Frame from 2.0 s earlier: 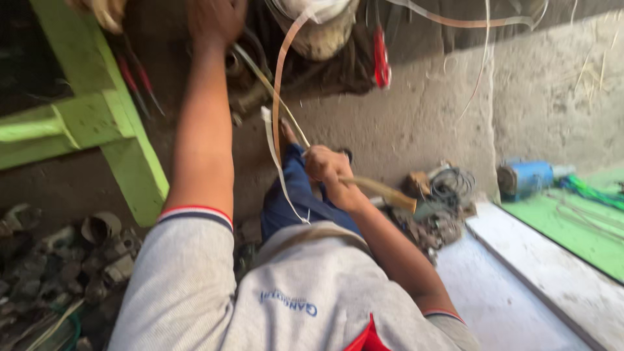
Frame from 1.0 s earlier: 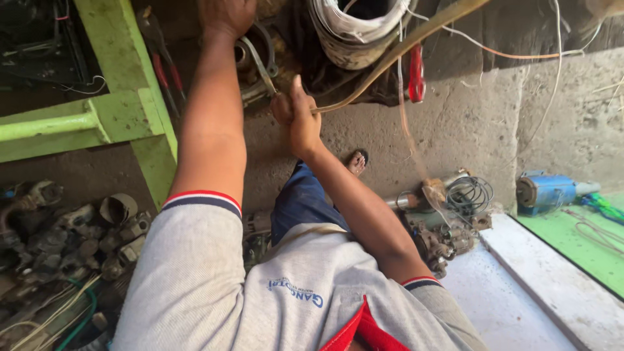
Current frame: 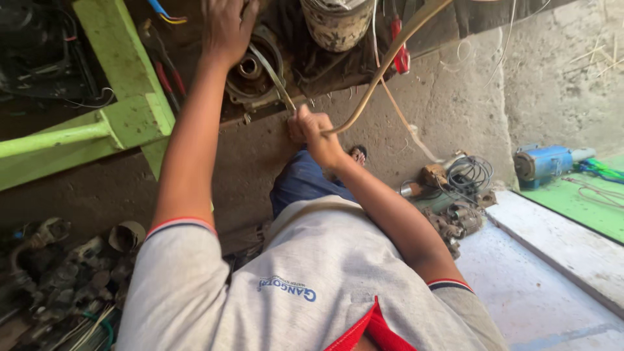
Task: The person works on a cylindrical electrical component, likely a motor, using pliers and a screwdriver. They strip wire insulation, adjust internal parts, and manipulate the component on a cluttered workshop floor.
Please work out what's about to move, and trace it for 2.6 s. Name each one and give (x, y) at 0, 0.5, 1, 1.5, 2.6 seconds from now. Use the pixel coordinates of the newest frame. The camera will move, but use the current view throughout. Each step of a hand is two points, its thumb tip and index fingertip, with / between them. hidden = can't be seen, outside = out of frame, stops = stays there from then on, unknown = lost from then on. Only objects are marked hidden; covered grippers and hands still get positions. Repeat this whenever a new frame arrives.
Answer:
flat beige cable: (324, 133) (322, 83) (295, 81) (301, 60) (303, 83)
round metal motor end housing: (251, 67) (242, 70) (266, 79) stops
left hand: (249, 15)/(241, 8) (251, 91)/(240, 70) (301, 41)/(277, 44) outside/(268, 13) (249, 23)/(244, 25)
right hand: (304, 109)/(309, 136) (308, 60)/(301, 91) (270, 79)/(264, 86) (281, 42)/(284, 69) (288, 71)/(298, 96)

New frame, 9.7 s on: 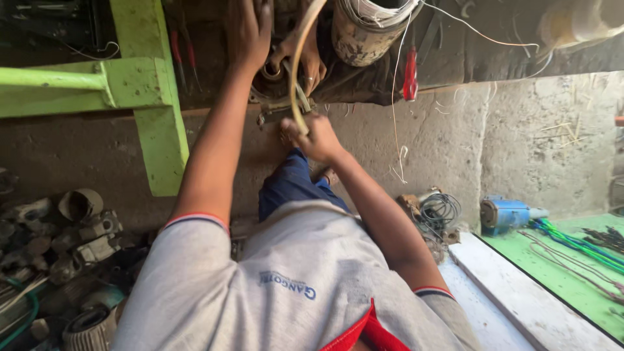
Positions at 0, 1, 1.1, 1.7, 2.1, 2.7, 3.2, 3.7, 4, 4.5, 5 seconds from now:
flat beige cable: (304, 129) (156, 92) (155, 98) (174, 131) (219, 123) (223, 129) (178, 153) (165, 163) (159, 140) (208, 129) (225, 152)
red-handled combination pliers: hidden hidden hidden hidden hidden hidden hidden hidden outside (309, 138) (334, 148)
round metal motor end housing: (274, 70) (205, 39) stops
left hand: (263, 23)/(250, 3) (108, 44)/(130, 26) (47, 35)/(92, 16) (171, 109)/(178, 93) (239, 130)/(226, 106) (212, 150)/(199, 133) (145, 180)/(173, 176) (120, 181)/(157, 173) (105, 130)/(148, 138) (226, 153)/(248, 131) (276, 175)/(274, 161)
right hand: (287, 120)/(299, 133) (153, 112)/(160, 100) (149, 115)/(164, 105) (360, 117)/(366, 108) (382, 99)/(387, 84) (264, 39)/(259, 21) outside outside outside (318, 138)/(312, 116) (344, 163)/(345, 154)

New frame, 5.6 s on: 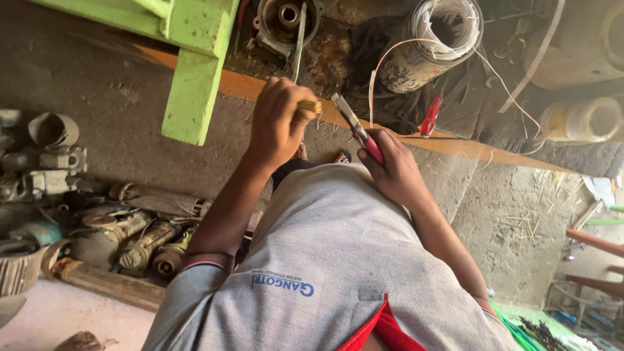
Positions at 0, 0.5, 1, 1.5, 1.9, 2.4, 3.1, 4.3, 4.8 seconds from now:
flat beige cable: (294, 83) (290, 98) (313, 78) (313, 80) (308, 86) (279, 85) (287, 89) (285, 91) (282, 94)
red-handled combination pliers: (360, 132) (347, 86) (366, 58) (336, 80) (362, 22) (360, 23) (354, 27) stops
small green screwdriver: hidden hidden hidden hidden (335, 15) (324, 8) (362, 153) (351, 149) (354, 157)
left hand: (315, 110)/(312, 100) (277, 97)/(275, 100) (319, 89)/(311, 84) (322, 92)/(317, 90) (300, 90)/(304, 83) (272, 103)/(279, 102) (306, 124)/(311, 125) (323, 148)/(323, 134) (328, 159)/(326, 137)
right hand: (362, 153)/(366, 140) (347, 111)/(347, 106) (369, 119)/(391, 92) (343, 121)/(360, 107) (353, 66)/(369, 37) (341, 17)/outside (364, 177)/(365, 156) (355, 175)/(354, 154) (356, 181)/(354, 158)

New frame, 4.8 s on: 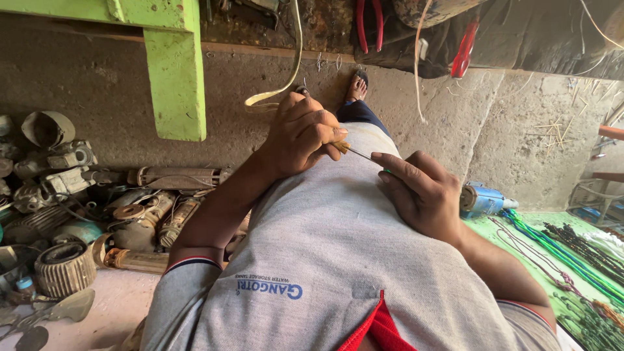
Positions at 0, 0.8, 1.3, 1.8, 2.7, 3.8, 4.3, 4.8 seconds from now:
flat beige cable: (281, 92) (275, 89) (273, 92) (281, 81) (347, 67) (311, 52) (307, 50) (304, 39)
red-handled combination pliers: (369, 15) (369, 15) (369, 15) (369, 15) (369, 15) outside (373, 90) (388, 86)
small green screwdriver: (380, 167) (373, 163) (373, 160) (380, 140) (393, 123) outside stops
left hand: (346, 157)/(341, 133) (347, 163)/(340, 140) (352, 153)/(342, 135) (365, 132)/(367, 99) (384, 90)/(383, 89) (306, 45)/(325, 69) (338, 67)/(333, 54) (337, 50)/(337, 38)
right hand: (382, 178)/(378, 156) (385, 178)/(374, 158) (375, 174)/(366, 149) (369, 145)/(369, 135) (400, 119)/(380, 144) (370, 14)/(377, 21) (369, 117)/(377, 96) (378, 107)/(391, 97)

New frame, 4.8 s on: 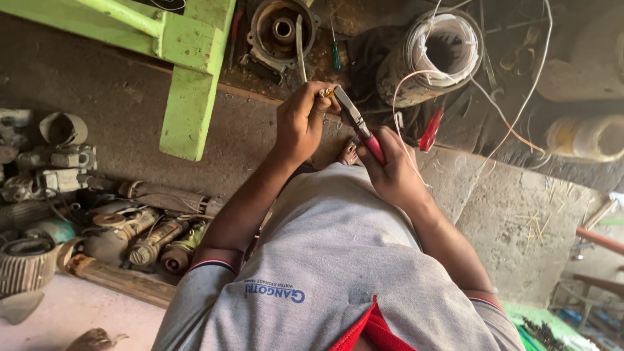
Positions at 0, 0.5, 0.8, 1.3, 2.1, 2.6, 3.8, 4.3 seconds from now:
flat beige cable: (305, 84) (317, 93) (320, 98) (314, 106) (322, 114) (325, 114) (315, 111) (312, 116)
red-handled combination pliers: (361, 127) (377, 135) (383, 136) (375, 160) (380, 144) (387, 143) (371, 162) (362, 155)
left hand: (329, 96)/(331, 88) (336, 106)/(336, 111) (337, 116)/(337, 101) (331, 116)/(342, 99) (326, 124)/(349, 115) (335, 113)/(351, 123) (323, 114)/(342, 107) (331, 90)/(327, 99)
right hand: (359, 148)/(370, 141) (368, 149)/(382, 147) (371, 148)/(380, 142) (379, 172)/(374, 163) (384, 138)/(379, 111) (388, 137)/(388, 115) (369, 171)/(362, 160) (353, 159)/(350, 163)

